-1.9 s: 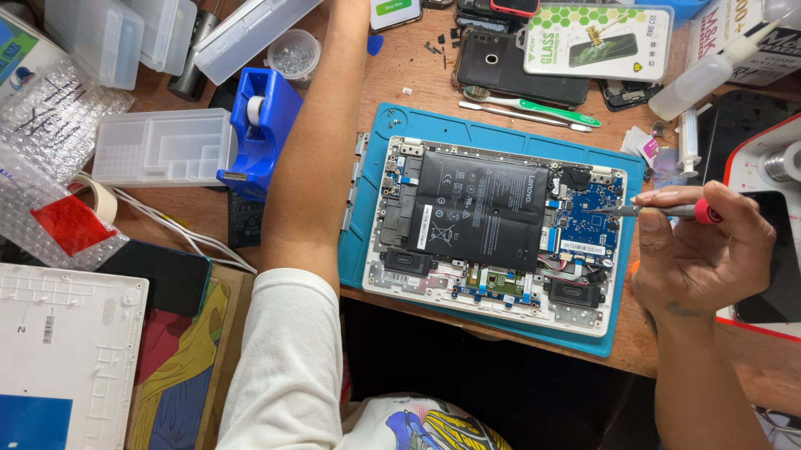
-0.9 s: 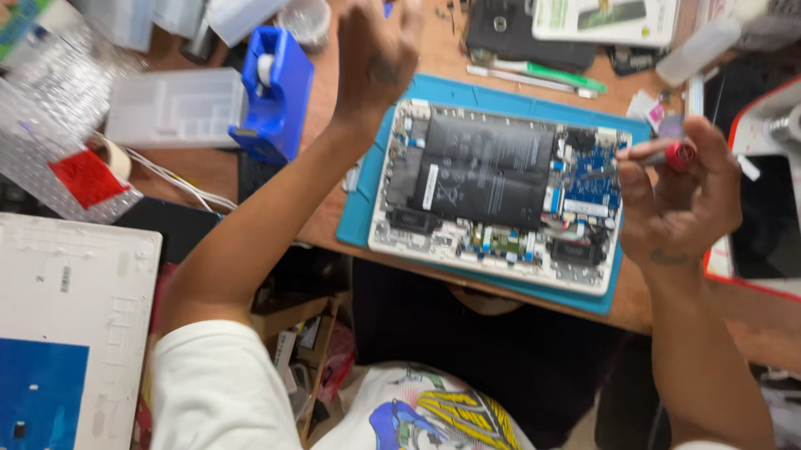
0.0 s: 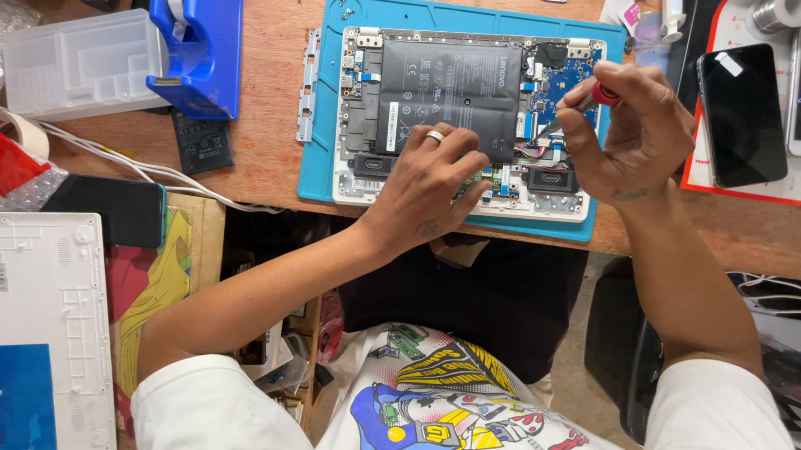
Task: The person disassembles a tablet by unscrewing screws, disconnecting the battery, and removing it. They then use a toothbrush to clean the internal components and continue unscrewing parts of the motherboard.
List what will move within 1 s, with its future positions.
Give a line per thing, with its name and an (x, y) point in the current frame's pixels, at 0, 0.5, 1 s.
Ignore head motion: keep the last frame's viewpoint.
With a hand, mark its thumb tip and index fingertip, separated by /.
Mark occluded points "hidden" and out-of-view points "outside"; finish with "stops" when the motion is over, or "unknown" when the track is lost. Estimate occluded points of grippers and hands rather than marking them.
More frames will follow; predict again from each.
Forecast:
red-capped precision screwdriver: (578, 110) (593, 44) outside
left hand: (482, 186)/(479, 166) (470, 164)/(456, 115) (469, 157)/(453, 111)
right hand: (562, 110)/(600, 65) (584, 50)/(624, 4) outside

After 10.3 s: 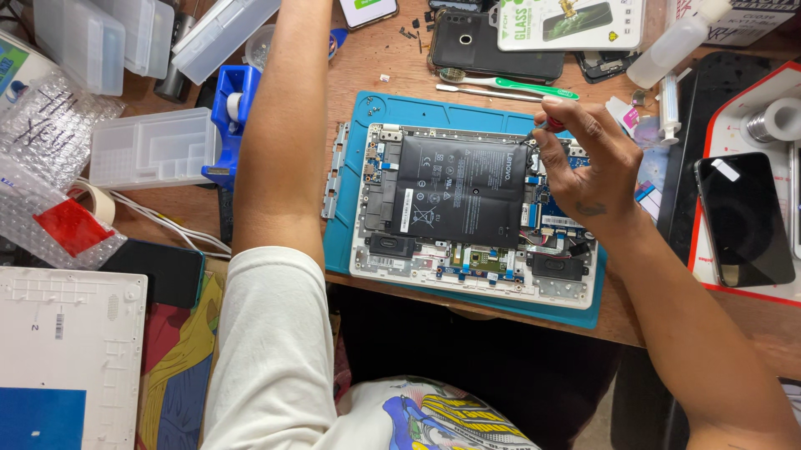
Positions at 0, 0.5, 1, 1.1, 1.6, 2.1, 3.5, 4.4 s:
red-capped precision screwdriver: (541, 130) (541, 131) (538, 129) (539, 126) (546, 132) (549, 127) (603, 104) (522, 114)
right hand: (537, 130)/(547, 101) (537, 131)/(548, 102) (531, 133)/(547, 105) (525, 132)/(547, 98) (536, 119)/(554, 88) (531, 131)/(559, 96) (597, 104)/(641, 75) (526, 117)/(542, 81)

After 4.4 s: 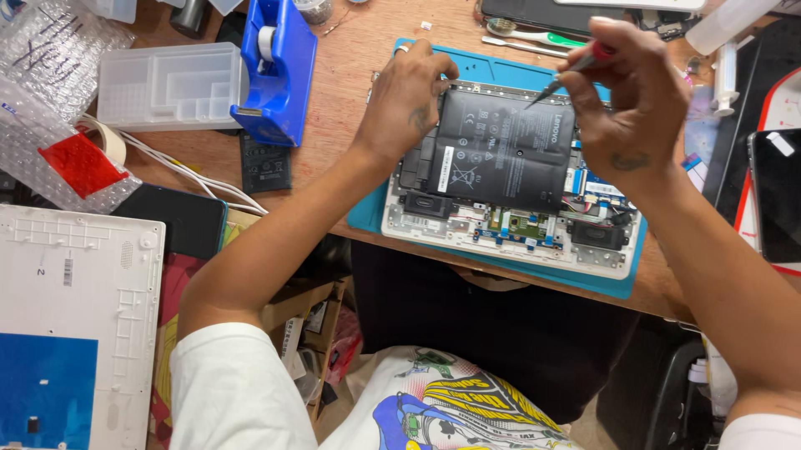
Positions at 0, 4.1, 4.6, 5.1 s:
left hand: (439, 80)/(447, 79) outside outside outside

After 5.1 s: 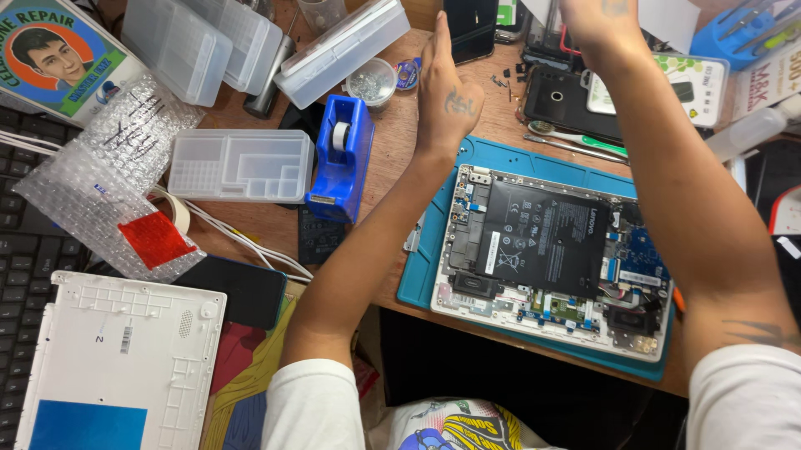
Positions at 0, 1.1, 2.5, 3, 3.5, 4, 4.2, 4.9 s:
red-capped precision screwdriver: hidden (532, 156) (519, 155) (522, 154) (521, 157) (539, 148) (543, 144) (598, 137)
left hand: (460, 82)/(437, 13) (464, 184)/(489, 168) (467, 182)/(489, 168) (464, 178)/(488, 167) (469, 169)/(489, 162) (480, 167)/(491, 160) (497, 170)/(494, 162) (484, 134)/(494, 127)
right hand: outside (514, 160)/(543, 123) (509, 165)/(522, 131) (508, 173)/(530, 131) (513, 162)/(517, 128) (536, 150)/(551, 117) (537, 148)/(557, 114) (592, 138)/(614, 118)

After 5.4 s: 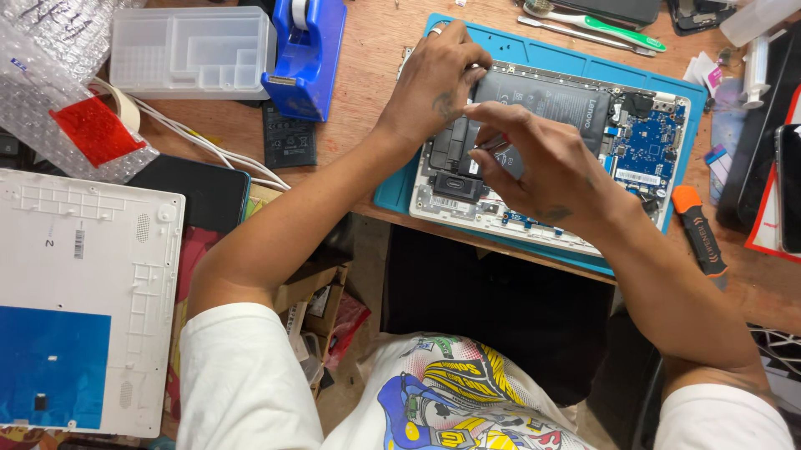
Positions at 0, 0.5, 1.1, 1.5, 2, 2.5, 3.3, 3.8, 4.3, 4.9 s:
red-capped precision screwdriver: (488, 140) (481, 150) (459, 158) (463, 155) (467, 151) (463, 157) (459, 158) (545, 100) (704, 86) (742, 73)
left hand: (482, 73)/(485, 64) (477, 76)/(483, 68) (462, 72)/(484, 66) (441, 50)/(476, 28) (427, 153)/(437, 145) (428, 171)/(436, 165) (446, 174)/(442, 166) (445, 170)/(439, 166) (453, 138)/(448, 135) (473, 38)/(462, 38)
right hand: (475, 155)/(476, 109) (463, 159)/(463, 117) (458, 178)/(454, 149) (466, 170)/(458, 141) (450, 174)/(460, 133) (468, 172)/(452, 129) (460, 176)/(437, 129) (531, 115)/(538, 68) (683, 93)/(736, 45) (716, 76)/(763, 46)

